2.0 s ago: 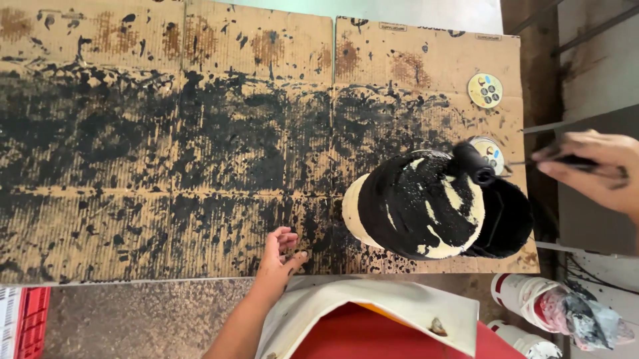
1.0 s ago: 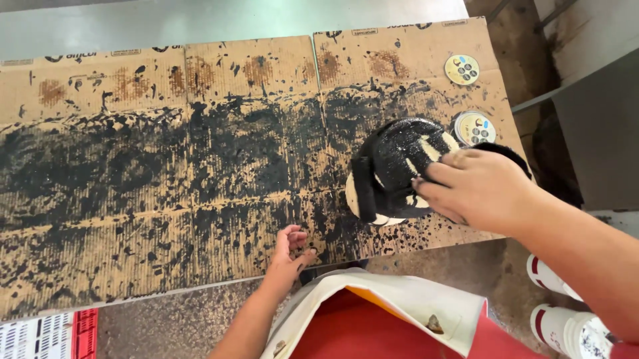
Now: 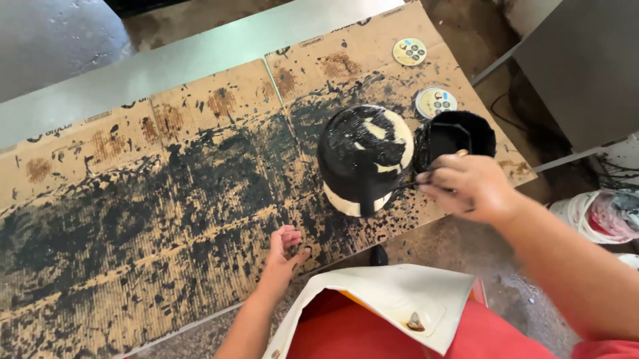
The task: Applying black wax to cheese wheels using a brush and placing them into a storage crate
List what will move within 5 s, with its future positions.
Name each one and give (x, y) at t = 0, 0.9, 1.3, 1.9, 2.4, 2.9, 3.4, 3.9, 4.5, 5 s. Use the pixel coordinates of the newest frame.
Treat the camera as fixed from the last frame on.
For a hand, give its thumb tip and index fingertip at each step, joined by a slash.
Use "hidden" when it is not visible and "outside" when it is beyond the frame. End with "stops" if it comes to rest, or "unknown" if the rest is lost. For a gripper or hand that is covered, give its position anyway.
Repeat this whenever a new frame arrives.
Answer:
black-waxed cheese wheel: (365, 153) (365, 153) (365, 153) (365, 153) (365, 153) (360, 159) (364, 158) (345, 157) (368, 155) (368, 155)
small black paint roller: (389, 188) (356, 146) (392, 132) (387, 178) (354, 112) (374, 88) (421, 110) (428, 90) (398, 103) (432, 147)
left hand: (306, 249)/(293, 229) (354, 238)/(322, 222) (358, 241)/(323, 226) (365, 235)/(324, 218) (370, 215)/(324, 203) (355, 208)/(322, 202) (307, 174)/(315, 159) (287, 157)/(298, 150) (327, 209)/(322, 188) (306, 272)/(299, 247)
right hand: (424, 188)/(436, 189) (393, 134)/(384, 134) (418, 116)/(408, 120) (426, 162)/(419, 160) (390, 113)/(388, 109) (392, 107)/(388, 109) (431, 136)/(424, 138) (452, 105)/(455, 108) (428, 113)/(428, 107) (460, 176)/(467, 173)

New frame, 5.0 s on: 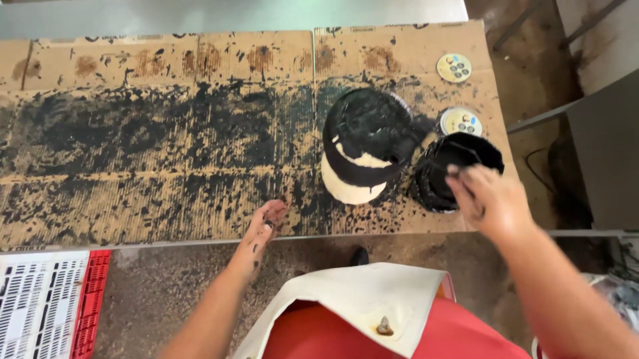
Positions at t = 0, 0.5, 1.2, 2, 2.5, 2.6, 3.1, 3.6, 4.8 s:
small black paint roller: (429, 150) (399, 150) (327, 153) (396, 164) (388, 184) (417, 180) (425, 187) (468, 200) (459, 209)
left hand: (272, 222)/(276, 202) (226, 258)/(243, 237) (213, 270)/(234, 244) (245, 259)/(255, 236) (270, 254)/(273, 230) (268, 256)/(273, 233) (275, 251)/(277, 228) (288, 237)/(292, 219) (302, 255)/(292, 246)
right hand: (446, 185)/(454, 185) (430, 162)/(435, 149) (360, 184)/(364, 171) (425, 180)/(430, 167) (428, 201)/(431, 197) (449, 203)/(455, 204) (448, 211)/(458, 213) (475, 232)/(470, 235) (470, 135)/(489, 135)

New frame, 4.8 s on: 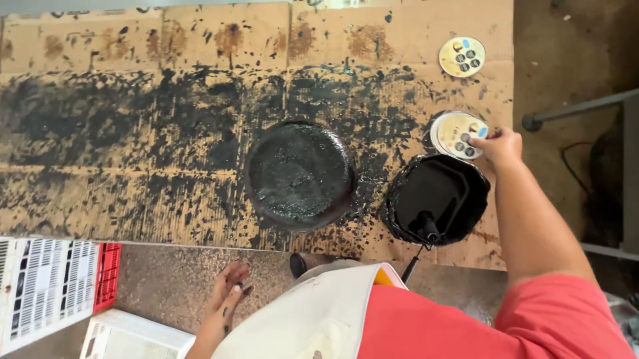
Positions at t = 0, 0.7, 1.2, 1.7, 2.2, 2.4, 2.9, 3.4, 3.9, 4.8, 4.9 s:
black-waxed cheese wheel: (301, 175) (301, 175) (301, 175) (301, 175) (301, 175) (316, 176) (323, 182) (71, 217) outside outside outside
round printed cheese label: (462, 136) (382, 172) (288, 177) (275, 178) (289, 173) (317, 171) (324, 176) (44, 217) outside outside outside
left hand: (237, 280)/(237, 262) (236, 284)/(231, 237) (253, 254)/(256, 194) (255, 232)/(253, 187) (222, 211)/(234, 145) (243, 224)/(250, 144) (254, 220)/(259, 153) (29, 308)/outside outside outside outside
right hand: (469, 139)/(490, 143) (416, 171)/(440, 149) (303, 149)/(309, 132) (297, 175)/(301, 163) (393, 168)/(393, 155) (386, 197)/(380, 187) (372, 172)/(365, 183) (131, 190)/(130, 193) outside outside outside

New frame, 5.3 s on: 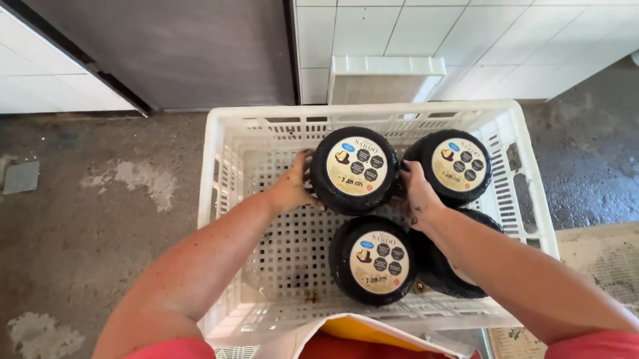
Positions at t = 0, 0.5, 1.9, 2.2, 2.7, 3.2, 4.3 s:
round printed cheese label: (356, 166) (369, 170) hidden hidden hidden hidden hidden
left hand: (323, 209)/(314, 152) (327, 200)/(326, 147) outside outside outside outside outside
right hand: (406, 159)/(385, 170) (527, 254)/(479, 239) outside outside outside outside outside

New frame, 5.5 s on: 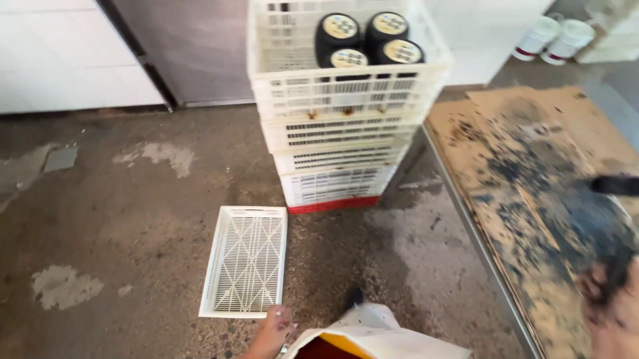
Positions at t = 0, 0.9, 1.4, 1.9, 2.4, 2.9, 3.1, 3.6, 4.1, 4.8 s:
small black paint roller: (619, 199) (335, 52) (339, 54) (353, 46) (354, 43) (350, 39) (349, 42) (349, 44) (351, 36) (339, 52)
left hand: (295, 325)/(286, 310) (262, 268)/(249, 272) (247, 230)/(237, 231) (235, 224)/(226, 224) (233, 221)/(224, 222) (231, 223)/(222, 224) (230, 222)/(221, 223) (230, 220)/(221, 221) stops
right hand: (626, 265)/(606, 275) (352, 51)/(361, 57) (354, 57)/(363, 64) (367, 55)/(374, 62) (367, 54)/(374, 61) (360, 53)/(367, 61) (361, 54)/(367, 63) (359, 57)/(365, 67) (360, 53)/(363, 61) (352, 52)/(362, 61)

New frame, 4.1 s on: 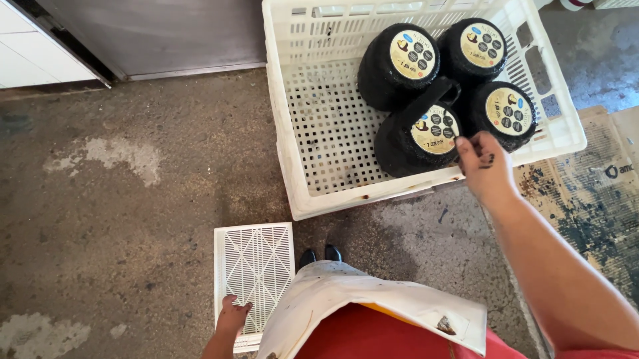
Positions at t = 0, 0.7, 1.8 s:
small black paint roller: (439, 103) (423, 134) (618, 60)
left hand: (248, 302)/(235, 298) (252, 301)/(239, 297) (294, 288)/(281, 278)
right hand: (459, 143)/(460, 154) (455, 155)/(467, 166) (626, 147)/(624, 158)

